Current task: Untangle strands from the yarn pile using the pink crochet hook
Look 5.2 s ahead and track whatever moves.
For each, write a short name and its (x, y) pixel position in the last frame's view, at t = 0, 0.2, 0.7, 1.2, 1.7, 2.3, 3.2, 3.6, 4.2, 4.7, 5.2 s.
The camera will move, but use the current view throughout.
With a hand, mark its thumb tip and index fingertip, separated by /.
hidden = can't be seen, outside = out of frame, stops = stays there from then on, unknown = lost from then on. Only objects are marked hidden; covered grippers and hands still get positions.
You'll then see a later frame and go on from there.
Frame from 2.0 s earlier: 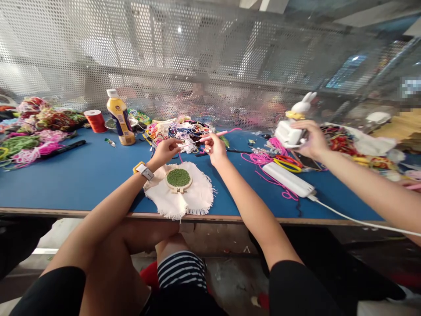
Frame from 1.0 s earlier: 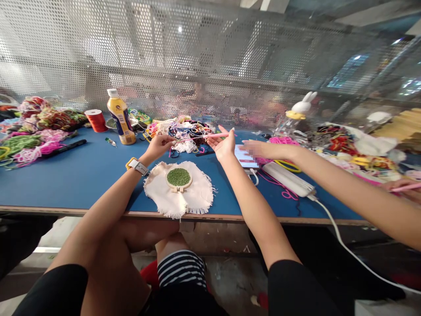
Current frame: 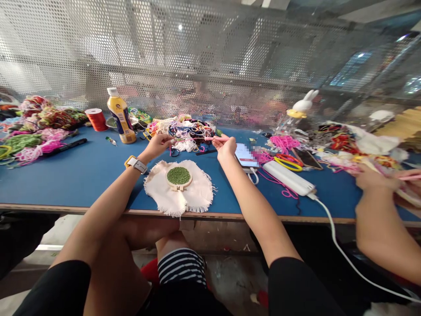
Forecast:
pink crochet hook (pen-shaped needle tool): (220, 139) (219, 139) (217, 138) (214, 139) (212, 139) (217, 137) (209, 139) (210, 138) (212, 137) (208, 134) (199, 136)
right hand: (226, 139)/(220, 133) (228, 138)/(220, 133) (228, 138)/(221, 132) (229, 136)/(217, 132) (226, 136)/(214, 133) (231, 136)/(219, 131) (225, 131)/(214, 131) (226, 131)/(217, 134) (230, 128)/(219, 134) (223, 121)/(216, 123) (211, 126)/(206, 128)

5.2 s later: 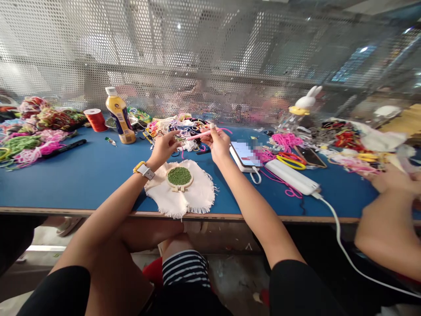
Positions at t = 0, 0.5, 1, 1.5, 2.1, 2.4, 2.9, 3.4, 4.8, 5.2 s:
pink crochet hook (pen-shaped needle tool): (199, 135) (196, 132) (194, 130) (193, 132) (194, 137) (192, 135) (192, 136) (189, 134) stops
pink yarn strand: (226, 131) (221, 126) (215, 124) (214, 123) (212, 127) (214, 124) (215, 127) (211, 127) (205, 129) (204, 129)
left hand: (181, 144)/(181, 134) (178, 141)/(179, 142) (177, 140)/(178, 142) (178, 141)/(178, 143) (184, 145)/(182, 148) (181, 144)/(179, 148) (182, 144)/(180, 147) (177, 141)/(176, 144) (177, 141)/(178, 140) (178, 141)/(176, 141)

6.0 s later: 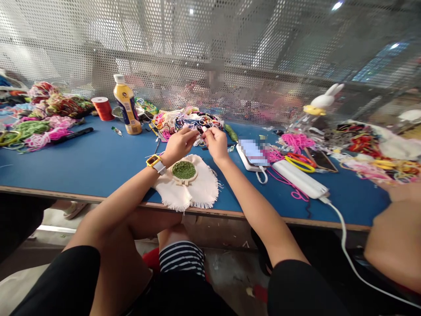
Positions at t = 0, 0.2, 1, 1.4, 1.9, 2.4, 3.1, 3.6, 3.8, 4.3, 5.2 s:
pink yarn strand: (203, 132) (202, 134) hidden hidden hidden hidden hidden hidden hidden hidden (205, 147)
left hand: (197, 137)/(200, 134) (196, 139)/(199, 139) (191, 137)/(193, 138) (190, 135)/(191, 136) (190, 135)/(192, 136) (192, 138)/(193, 137) (191, 138)/(192, 129) (194, 139)/(195, 135) (194, 139)/(194, 137) (195, 139)/(193, 139) (196, 140)/(193, 147)
right hand: (203, 126)/(203, 138) (202, 125)/(203, 138) (197, 136)/(195, 139) (197, 132)/(201, 134) (192, 134)/(194, 141) (195, 133)/(197, 138) (195, 136)/(193, 136) (203, 127)/(203, 132) (207, 125)/(207, 129) (198, 132)/(201, 133) (225, 120)/(229, 125)

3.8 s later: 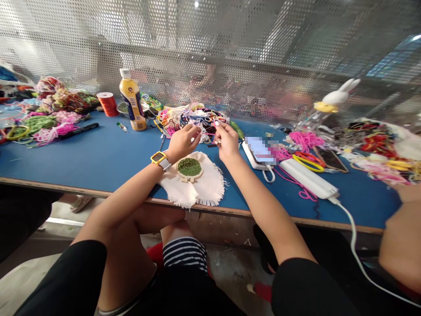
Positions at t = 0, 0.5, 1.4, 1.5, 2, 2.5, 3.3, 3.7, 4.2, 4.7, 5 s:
pink yarn strand: hidden hidden (211, 144) (211, 144) (208, 147) (206, 149) (202, 147) (201, 145) (203, 147) (204, 147) (209, 149)
thin wire threader: hidden hidden (219, 127) (220, 127) (221, 129) (223, 130) (232, 144) stops
left hand: (200, 135)/(200, 134) (201, 135)/(199, 135) (202, 136)/(198, 143) (201, 137)/(197, 144) (200, 136)/(200, 139) (197, 144)/(195, 147) (191, 139)/(189, 141) (194, 137)/(195, 135) (196, 141)/(194, 140) (197, 142)/(193, 144) (199, 147)/(202, 146)
right hand: (214, 121)/(214, 126) (205, 128)/(207, 129) (232, 116)/(236, 121) (264, 111)/(262, 116) (207, 130)/(206, 129) (228, 123)/(228, 121) (273, 158)/(276, 146) (277, 140)/(281, 132) (275, 142)/(275, 136) (274, 136)/(277, 128) (196, 149)/(198, 142)

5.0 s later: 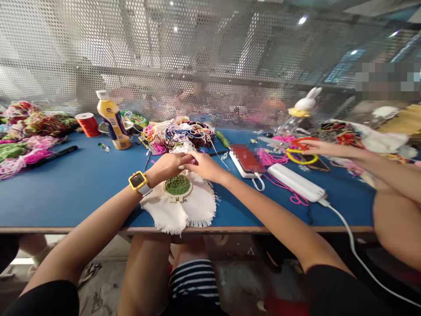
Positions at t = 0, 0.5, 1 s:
pink yarn strand: (196, 164) (205, 167) (209, 169)
left hand: (185, 163)/(188, 161) (180, 155)/(181, 154) (179, 153)/(180, 146)
right hand: (182, 167)/(184, 159) (203, 147)/(203, 149) (210, 143)/(210, 147)

